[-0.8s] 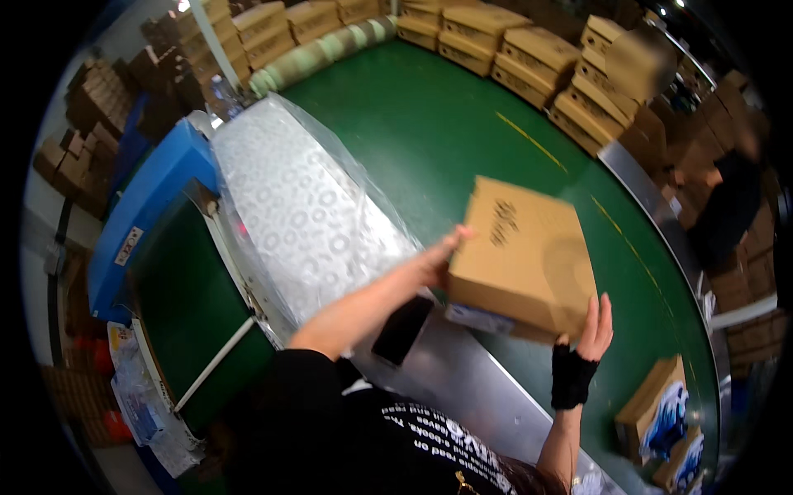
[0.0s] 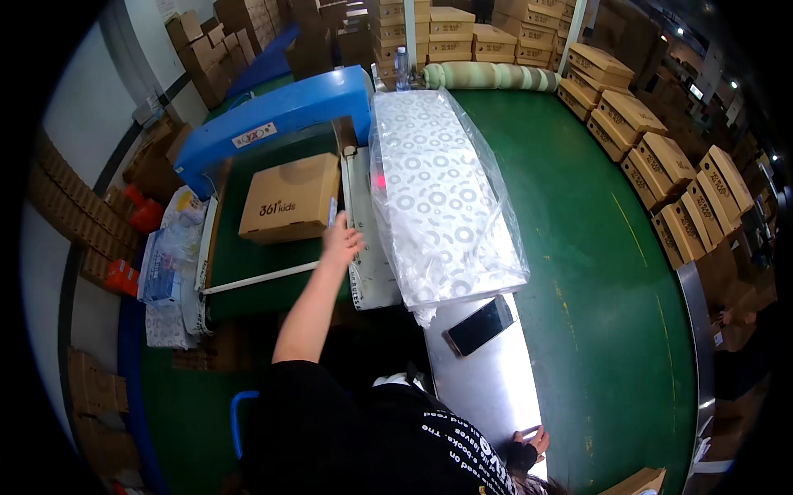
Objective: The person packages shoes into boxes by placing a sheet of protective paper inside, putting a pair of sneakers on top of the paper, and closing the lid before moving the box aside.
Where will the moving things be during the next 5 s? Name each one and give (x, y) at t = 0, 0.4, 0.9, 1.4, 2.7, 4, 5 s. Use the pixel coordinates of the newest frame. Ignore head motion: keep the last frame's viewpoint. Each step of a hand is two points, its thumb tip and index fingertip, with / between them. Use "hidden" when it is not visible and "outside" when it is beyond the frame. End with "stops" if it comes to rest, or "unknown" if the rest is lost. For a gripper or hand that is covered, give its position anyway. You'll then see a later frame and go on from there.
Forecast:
brown cardboard shoebox: hidden hidden outside outside (604, 443) (602, 429) (658, 421)
blue and white sneaker: hidden hidden outside (571, 476) (490, 465) stops
blue and white sneaker: hidden hidden outside (604, 481) (523, 446) stops
white patterned paper sheet: (440, 186) (440, 186) (440, 186) (440, 186) (440, 186) (480, 223) (557, 461)
left hand: (344, 211)/(343, 221) (516, 371)/(521, 355) (482, 425)/(506, 395) (561, 438)/(574, 410) (556, 443)/(551, 427) (493, 197)/(484, 202) (567, 334)/(568, 300)
right hand: (514, 437)/(541, 428) (507, 429)/(527, 422) outside (563, 492)/(580, 488) outside (547, 442)/(552, 425) outside

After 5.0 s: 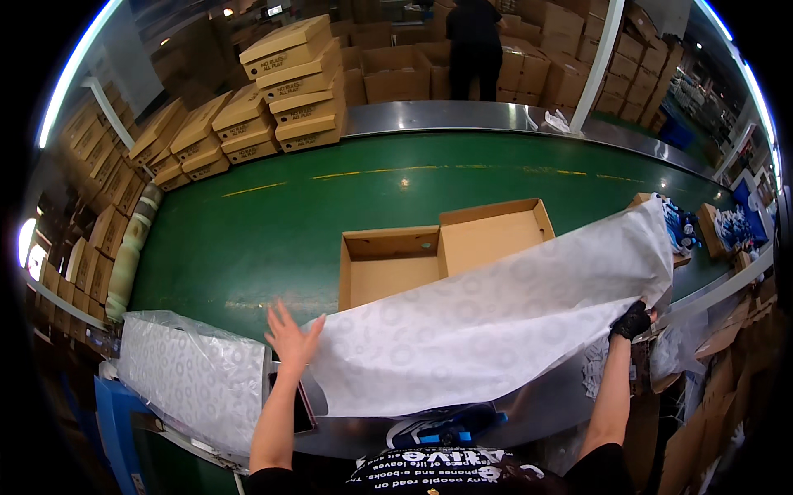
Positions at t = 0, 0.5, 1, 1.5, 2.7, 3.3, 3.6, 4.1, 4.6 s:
brown cardboard shoebox: (444, 247) (444, 247) (444, 247) (444, 247) (444, 247) (444, 247) (444, 247) (355, 275) (362, 293)
blue and white sneaker: (444, 429) (444, 429) (434, 423) (509, 293) hidden hidden hidden hidden hidden
blue and white sneaker: (432, 394) (432, 394) (432, 394) (432, 394) (430, 389) (323, 281) (351, 287) hidden hidden
white patterned paper sheet: (489, 324) (469, 303) (475, 288) (430, 273) (403, 275) (387, 273) (387, 273) hidden hidden
left hand: (324, 322)/(292, 308) (296, 281)/(261, 266) (339, 314)/(333, 322) (284, 284)/(274, 305) (387, 343)/(378, 309) (331, 322)/(310, 300) (356, 286)/(361, 295) (304, 311)/(316, 310) (337, 328)/(339, 332)
right hand: (640, 294)/(650, 302) (611, 313)/(625, 317) (465, 430)/(467, 425) (525, 285)/(510, 289) (461, 401)/(469, 394) (420, 364)/(414, 348) (440, 391)/(435, 372) (437, 337)/(423, 307) (426, 344)/(407, 328)

